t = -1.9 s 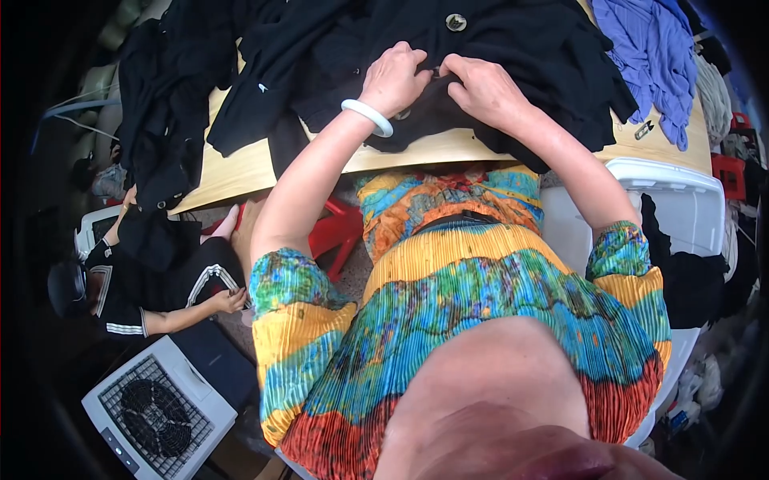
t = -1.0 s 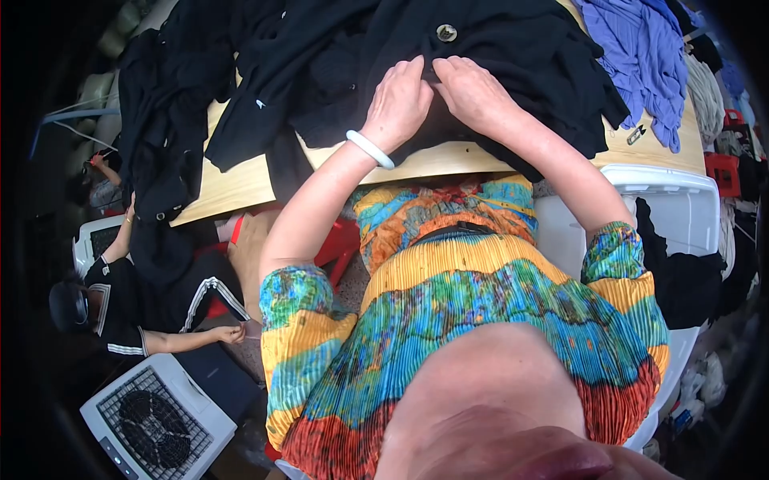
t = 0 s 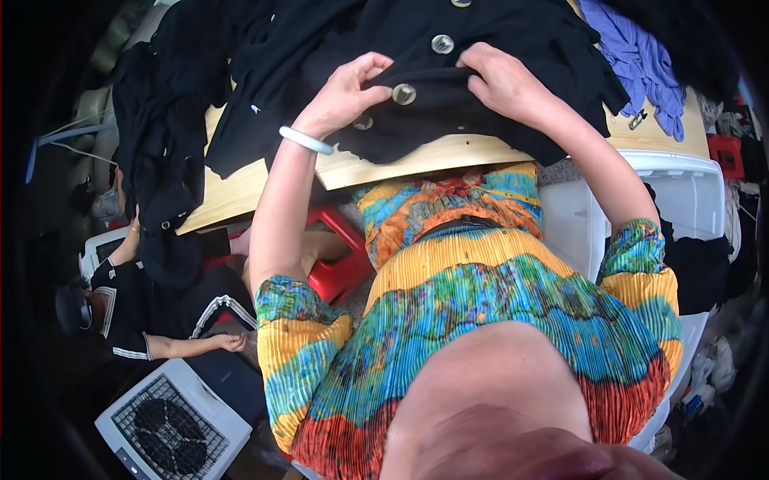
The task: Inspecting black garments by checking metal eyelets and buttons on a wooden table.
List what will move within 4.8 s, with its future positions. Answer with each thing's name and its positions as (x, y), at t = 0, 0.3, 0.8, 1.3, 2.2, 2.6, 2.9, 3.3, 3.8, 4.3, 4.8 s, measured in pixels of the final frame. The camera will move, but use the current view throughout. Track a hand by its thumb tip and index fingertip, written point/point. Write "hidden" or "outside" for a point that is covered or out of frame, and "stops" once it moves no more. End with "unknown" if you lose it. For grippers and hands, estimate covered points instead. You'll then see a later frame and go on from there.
black buttoned garment: (463, 70) (470, 70) (470, 62) (473, 62) (477, 59) (472, 62) (470, 54) (467, 55) (461, 58) (471, 60) (481, 61)
metal thread snips: (638, 120) (638, 120) (638, 120) (638, 120) (638, 120) (638, 120) (651, 111) (665, 101) (505, 50) (445, 42) (628, 71)
left hand: (390, 91)/(396, 72) (419, 73)/(406, 57) (436, 62)/(425, 43) (431, 59)/(429, 56) (420, 43)/(422, 44) (423, 47)/(424, 51) (423, 44)/(423, 50) (419, 38)/(421, 45) (418, 33)/(420, 39) unknown
right hand: (472, 76)/(464, 65) (485, 80)/(485, 69) (479, 72)/(470, 61) (475, 74)/(469, 64) (631, 103)/(640, 101) (635, 125)/(638, 132) (632, 118)/(640, 130) (675, 86)/(665, 81) (496, 24)/(471, 21) (448, 46)/(447, 32) (622, 55)/(625, 52)

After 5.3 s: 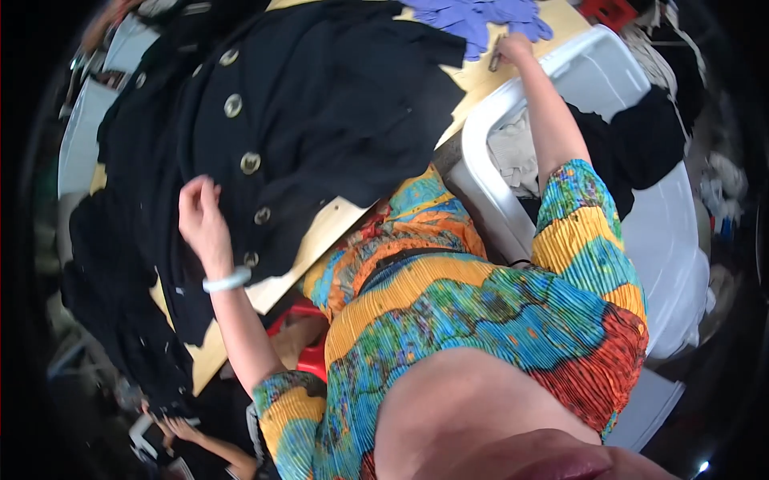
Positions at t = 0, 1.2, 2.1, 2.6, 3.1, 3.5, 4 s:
black buttoned garment: (306, 120) (286, 122) (284, 116) (292, 120) (294, 133) (309, 124) (298, 130)
left hand: (207, 180)/(208, 178) (258, 143)/(257, 141) (270, 166)/(248, 146) (252, 186)/(249, 167) (251, 203)/(249, 186) (304, 138)/(278, 127) (251, 134)/(256, 118)
right hand: (498, 51)/(504, 55) (281, 150)/(264, 152) (280, 152)/(262, 145) (277, 164)/(263, 160) (301, 180)/(291, 170) (333, 172)/(332, 167) (315, 128)/(312, 121)

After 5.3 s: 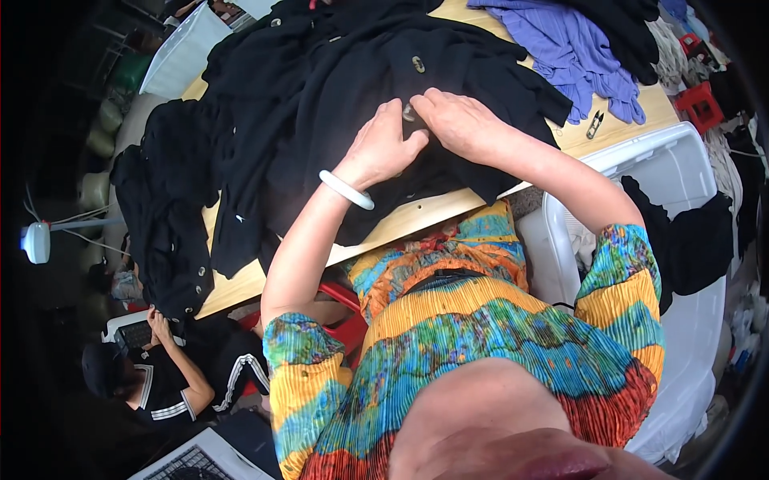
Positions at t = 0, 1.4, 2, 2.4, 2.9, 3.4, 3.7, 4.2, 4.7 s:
black buttoned garment: (421, 102) (417, 112) (429, 124) (428, 115) (425, 116) (423, 120) (428, 123) (428, 127) (397, 125)
left hand: (420, 130)/(400, 121) (385, 134)/(386, 124) (397, 99)/(384, 90) (418, 73)/(412, 75) (426, 80)/(418, 73) (446, 114)/(429, 72) (429, 94)/(426, 75) (414, 108)/(422, 90) (394, 102)/(385, 83)
right hand: (437, 120)/(422, 105) (414, 127)/(411, 120) (451, 137)/(457, 126) (455, 125)/(447, 116) (452, 101)/(443, 86) (458, 92)/(454, 81) (454, 96)/(450, 85) (443, 107)/(436, 108) (421, 196)/(444, 119)

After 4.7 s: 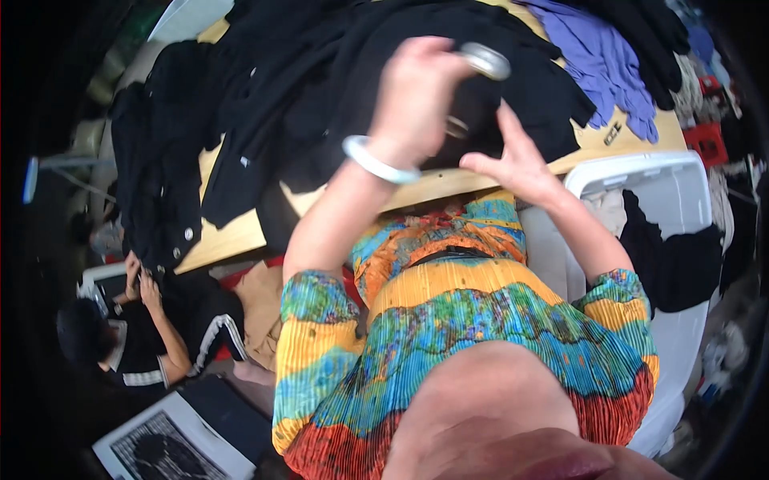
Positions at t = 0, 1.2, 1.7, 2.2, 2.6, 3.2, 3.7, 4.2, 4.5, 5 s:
black buttoned garment: (457, 84) (414, 119) (384, 107) (384, 97) (388, 99) (404, 106) (426, 92) (443, 85) (448, 86) (410, 99)
left hand: (462, 61)/(451, 43) (341, 152)/(333, 158) (275, 5)/outside (294, 11)/(289, 14) (353, 102)/(357, 102) (368, 128)/(371, 134) (379, 132)/(380, 145) (383, 161)/(378, 150) (375, 163)/(376, 152) (363, 164)/(358, 153)
right hand: (462, 161)/(492, 93) (734, 297)/(731, 302) (603, 106)/(598, 87) (325, 216)/(301, 183) (371, 201)/(361, 177) (406, 139)/(395, 134) (400, 137)/(397, 125) (387, 153)/(388, 145) (388, 158)/(385, 150) (376, 154)/(369, 156)

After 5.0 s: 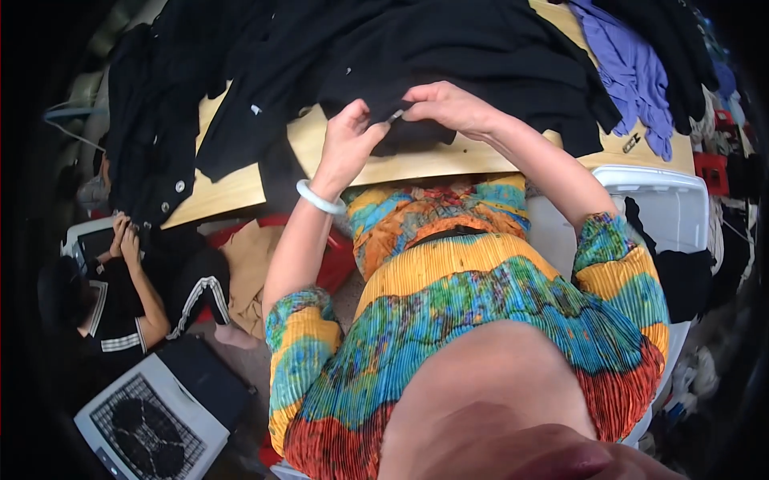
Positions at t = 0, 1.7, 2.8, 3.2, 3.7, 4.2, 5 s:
black buttoned garment: (451, 66) (427, 76) (450, 99) (459, 78) (445, 78) (445, 81) (455, 98)
left hand: (388, 126)/(385, 112) (180, 90)/(203, 58) (407, 119)/(389, 105) (399, 125)/(393, 119) (409, 120)/(401, 113) (409, 117)/(405, 108) (393, 123)/(396, 110)
right hand: (404, 117)/(395, 117) outside (434, 143)/(434, 141) (423, 138)/(420, 135) (426, 131)/(423, 126) (429, 120)/(420, 108) (419, 118)/(411, 109)

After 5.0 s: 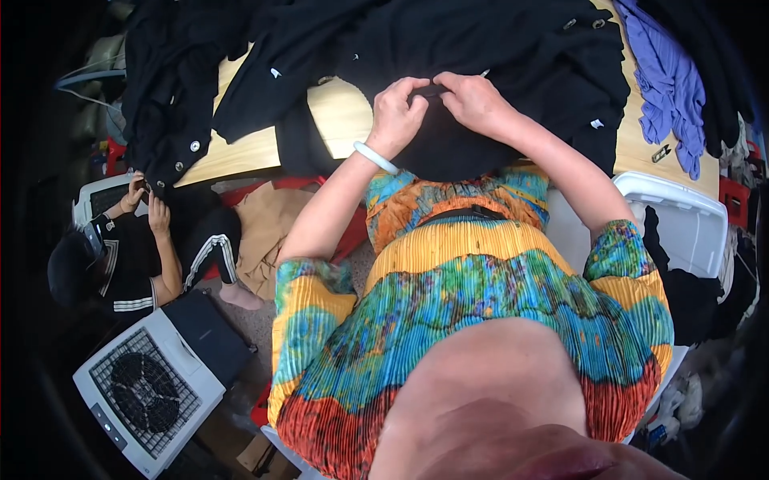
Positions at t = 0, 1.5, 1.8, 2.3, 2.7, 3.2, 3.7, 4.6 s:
black buttoned garment: (487, 78) (523, 79) (510, 72) (506, 65) (505, 66) (505, 69) (508, 67) (509, 61)
left hand: (418, 96)/(423, 84) (471, 56)/(474, 59) (476, 90)/(467, 54) (472, 78)/(471, 56) (467, 74)/(471, 66) (513, 52)/(494, 28) (520, 24)/(505, 27) (516, 39)/(516, 30)
right hand: (447, 94)/(439, 84) (492, 77)/(492, 74) (493, 85)/(494, 80) (498, 88)/(496, 80) (497, 81)/(491, 73) (546, 81)/(547, 78) (546, 54)/(541, 45) (552, 53)/(545, 43)

